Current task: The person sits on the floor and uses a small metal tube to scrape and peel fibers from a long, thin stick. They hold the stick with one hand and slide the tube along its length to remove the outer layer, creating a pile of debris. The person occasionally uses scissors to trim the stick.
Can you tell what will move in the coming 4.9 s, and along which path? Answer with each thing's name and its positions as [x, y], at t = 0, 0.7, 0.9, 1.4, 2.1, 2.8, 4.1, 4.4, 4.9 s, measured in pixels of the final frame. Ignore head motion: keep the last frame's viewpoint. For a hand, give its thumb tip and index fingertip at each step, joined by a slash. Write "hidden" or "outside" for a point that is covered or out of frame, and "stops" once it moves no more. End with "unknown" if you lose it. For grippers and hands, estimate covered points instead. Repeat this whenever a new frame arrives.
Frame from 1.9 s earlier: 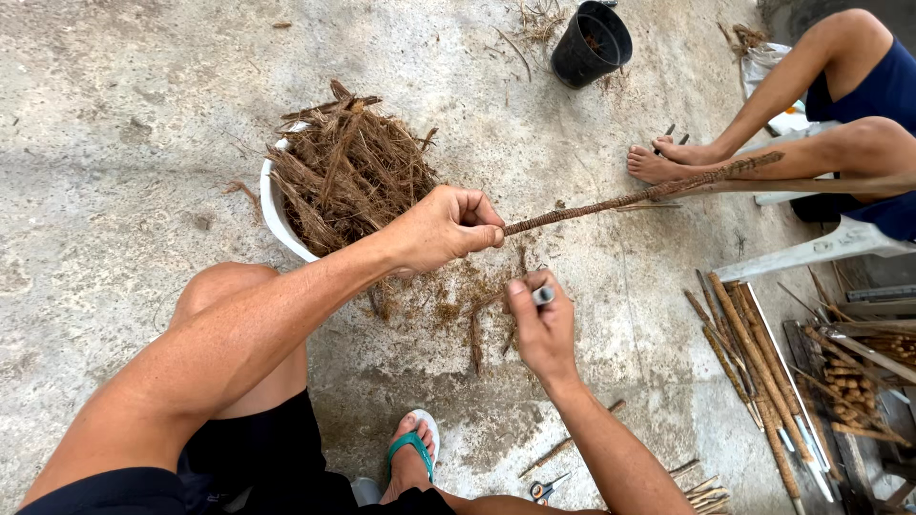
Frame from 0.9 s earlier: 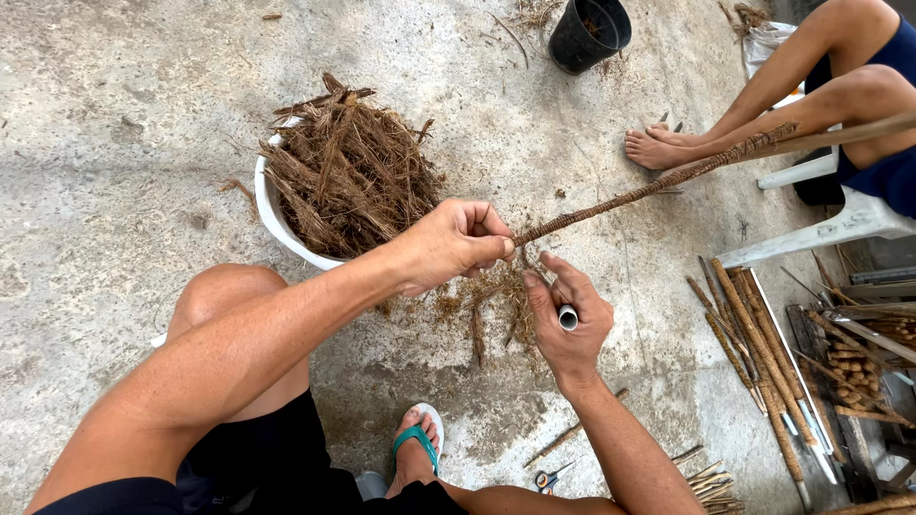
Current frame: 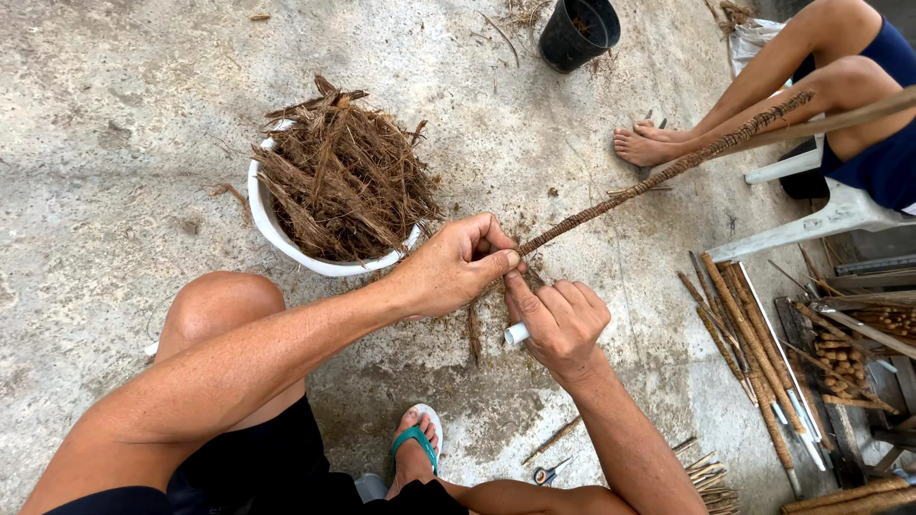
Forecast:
long thin fiber-wrapped stick: [644, 186] [642, 179] [620, 184] [515, 294] [637, 215] [591, 231] [620, 196] [597, 220] [547, 335]
small pale gray tube: [520, 333] [506, 326] [496, 330] [535, 312] [544, 278] [471, 331] [522, 277] [474, 303] [521, 272]
left hand: [515, 259]/[510, 261] [508, 247]/[505, 249] [506, 246]/[500, 246] [471, 280]/[479, 285] [497, 254]/[496, 249] [486, 244]/[491, 235] [485, 231]/[488, 229] [483, 239]/[481, 239] [467, 272]/[457, 276]
right hand: [510, 280]/[510, 276] [495, 296]/[518, 313] [484, 304]/[509, 316] [510, 299]/[533, 303] [507, 276]/[524, 285] [484, 328]/[487, 320] [485, 272]/[503, 291] [463, 298]/[484, 299] [500, 278]/[518, 278]

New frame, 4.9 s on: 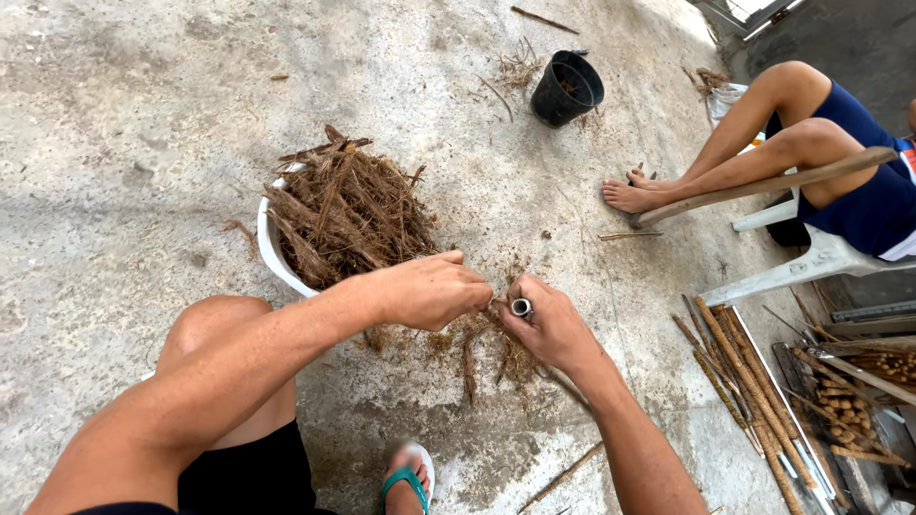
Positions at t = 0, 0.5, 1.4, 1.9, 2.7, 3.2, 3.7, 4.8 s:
long thin fiber-wrapped stick: [547, 368] [642, 287] [577, 254] [539, 368] [604, 222] [575, 228] [538, 352] [565, 217]
small pale gray tube: [521, 308] [535, 299] [466, 340] [544, 288] [518, 301] [462, 334] [520, 293] [460, 326]
left hand: [471, 307]/[462, 310] [495, 291]/[496, 292] [476, 260]/[478, 264] [466, 312]/[459, 308] [484, 259]/[490, 248] [468, 261]/[471, 262] [461, 287]/[454, 295] [472, 249]/[473, 248]
right hand: [501, 312]/[519, 312] [512, 292]/[520, 303] [468, 335]/[479, 331] [513, 291]/[535, 298] [485, 297]/[501, 309] [463, 321]/[474, 321] [494, 291]/[511, 291] [447, 313]/[470, 320]

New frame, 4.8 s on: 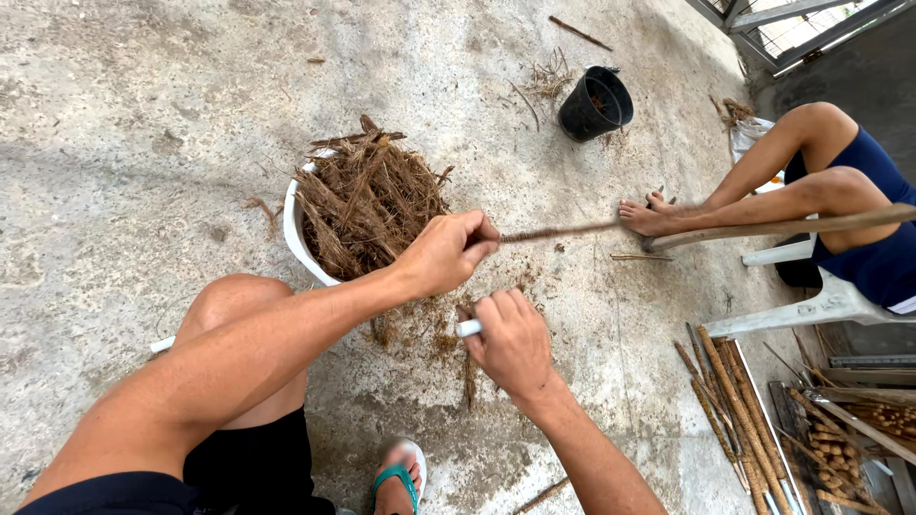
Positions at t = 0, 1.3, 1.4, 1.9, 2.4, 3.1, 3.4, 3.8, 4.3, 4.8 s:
long thin fiber-wrapped stick: [587, 227] [636, 327] [637, 280] [598, 244] [503, 305] [647, 254] [609, 244] [586, 349] [493, 298] [637, 201]
small pale gray tube: [471, 328] [536, 298] [538, 294] [476, 334] [521, 316] [547, 293] [487, 322] [495, 321] [538, 291] [548, 285]
left hand: [490, 251]/[491, 251] [485, 274]/[490, 273] [492, 262]/[499, 256] [493, 247]/[495, 239] [479, 286]/[478, 292] [500, 260]/[502, 255] [492, 259]/[493, 256] [476, 279]/[482, 287] [476, 298]/[477, 296] [507, 259]/[510, 250]
right hand: [459, 313]/[482, 322] [510, 288]/[516, 309] [513, 288]/[516, 304] [463, 322]/[484, 325] [506, 306]/[517, 307] [516, 284]/[528, 299] [473, 315]/[488, 321] [494, 302]/[504, 308] [500, 294]/[518, 305] [519, 271]/[532, 259]

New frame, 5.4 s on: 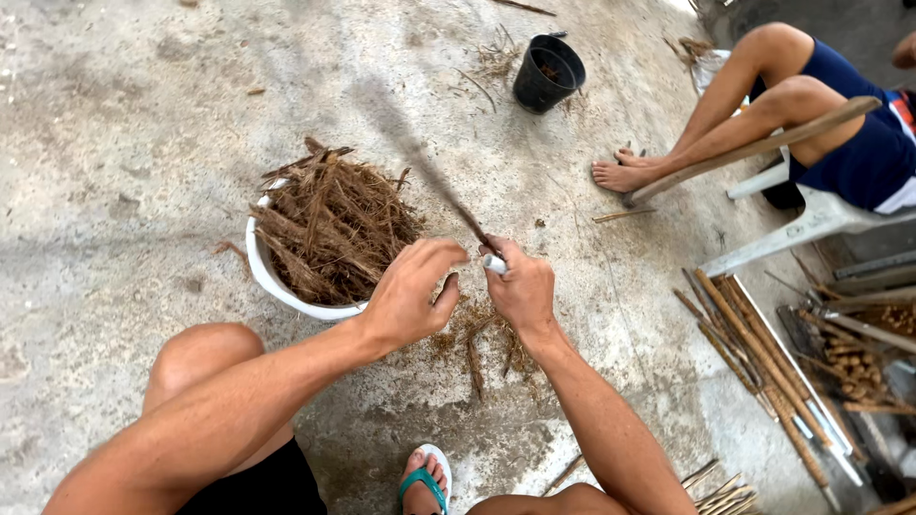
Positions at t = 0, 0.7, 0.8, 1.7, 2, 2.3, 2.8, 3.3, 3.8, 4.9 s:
long thin fiber-wrapped stick: [441, 186] [429, 276] [433, 272] [426, 280] [427, 282] [433, 286] [435, 298] [425, 287] [417, 274] [422, 276]
small pale gray tube: [495, 265] [464, 303] [476, 301] [510, 330] [515, 327] [528, 319] [529, 312] [517, 314] [499, 340] [519, 317]
left hand: [451, 282]/[461, 256] [456, 277]/[459, 275] [463, 275]/[467, 269] [471, 281]/[473, 272] [470, 285]/[473, 281] [474, 291]/[474, 291] [477, 301]/[479, 298] [470, 285]/[466, 287] [464, 270]/[461, 262] [461, 280]/[461, 283]
right hand: [484, 252]/[489, 244] [473, 281]/[474, 256] [471, 285]/[480, 266] [481, 312]/[502, 326] [487, 304]/[501, 315] [488, 297]/[493, 274] [489, 292]/[486, 295] [491, 293]/[495, 293] [468, 316]/[493, 343] [489, 310]/[499, 334]

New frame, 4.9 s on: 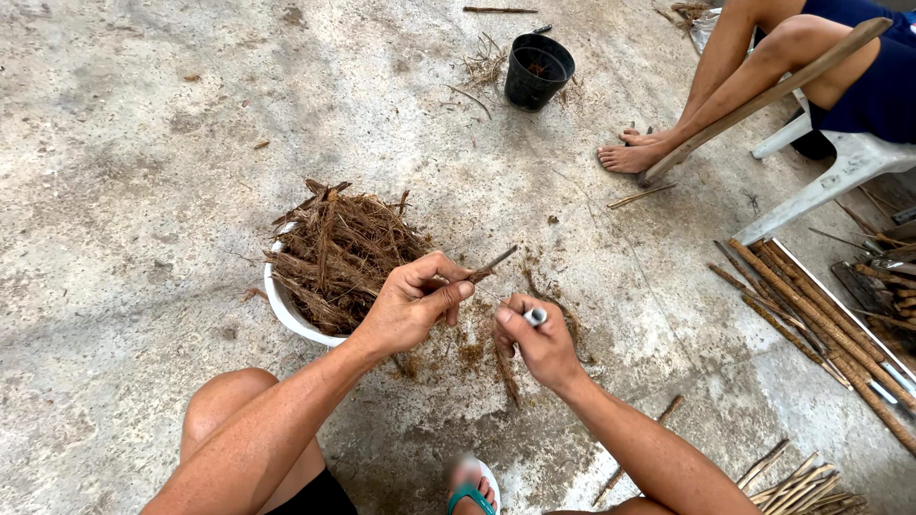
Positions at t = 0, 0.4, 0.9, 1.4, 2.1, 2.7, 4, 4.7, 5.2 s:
long thin fiber-wrapped stick: [429, 292] [448, 344] [380, 326] [393, 308] [415, 272] [417, 289] [414, 337] [383, 326] [432, 299]
small pale gray tube: [534, 316] [522, 299] [479, 335] [485, 343] [491, 354] [526, 336] [541, 327] [521, 306] [499, 354]
left hand: [467, 290]/[468, 293] [485, 365]/[482, 362] [465, 305]/[464, 303] [462, 277]/[456, 276] [452, 261]/[454, 254] [450, 268]/[458, 261] [459, 270]/[460, 285] [476, 357]/[465, 360] [469, 283]/[466, 288]
right hand: [503, 314]/[516, 336] [498, 327]/[519, 321] [477, 338]/[490, 332] [465, 340]/[486, 346] [467, 348]/[492, 353] [498, 330]/[517, 344] [506, 313]/[527, 340] [495, 322]/[526, 319] [470, 338]/[500, 343]

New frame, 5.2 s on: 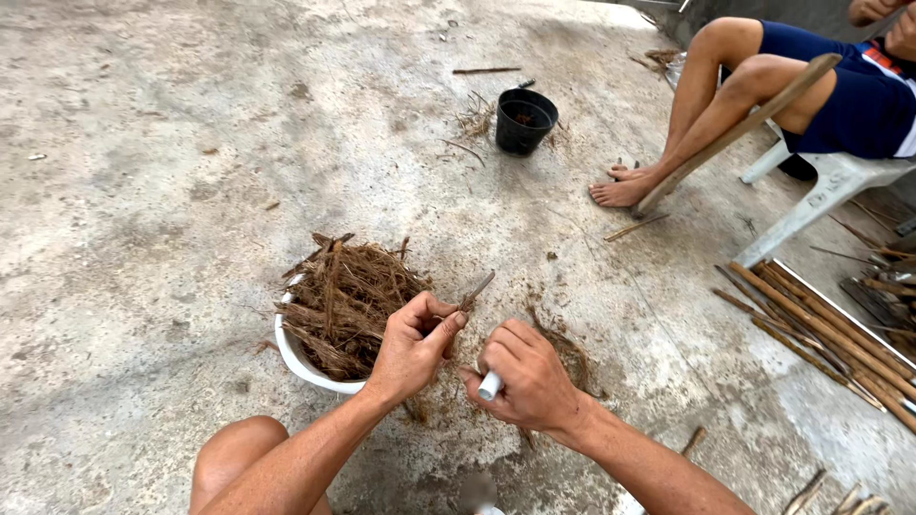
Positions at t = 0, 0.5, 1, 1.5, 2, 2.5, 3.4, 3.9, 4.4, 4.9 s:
long thin fiber-wrapped stick: [425, 336] [437, 357] [484, 371] [502, 378] [500, 392] stops
small pale gray tube: [491, 385] [554, 322] [597, 314] [617, 321] [611, 335] [602, 348] [614, 347] [613, 348] [621, 348] [622, 348]
left hand: [459, 319]/[457, 324] [467, 304]/[465, 301] [527, 327]/[529, 329] [538, 327]/[549, 327] [535, 325]/[547, 323] [524, 320]/[525, 324] [529, 331]/[537, 328] [524, 331]/[533, 337] [528, 331]/[536, 336] [529, 331]/[540, 331]
right hand: [462, 371]/[491, 374] [522, 312]/[522, 327] [553, 328]/[567, 325] [564, 327]/[584, 332] [562, 329]/[578, 335] [554, 337]/[572, 346] [554, 339]/[573, 340] [549, 339]/[556, 322] [554, 343]/[558, 331] [557, 340]/[557, 319]

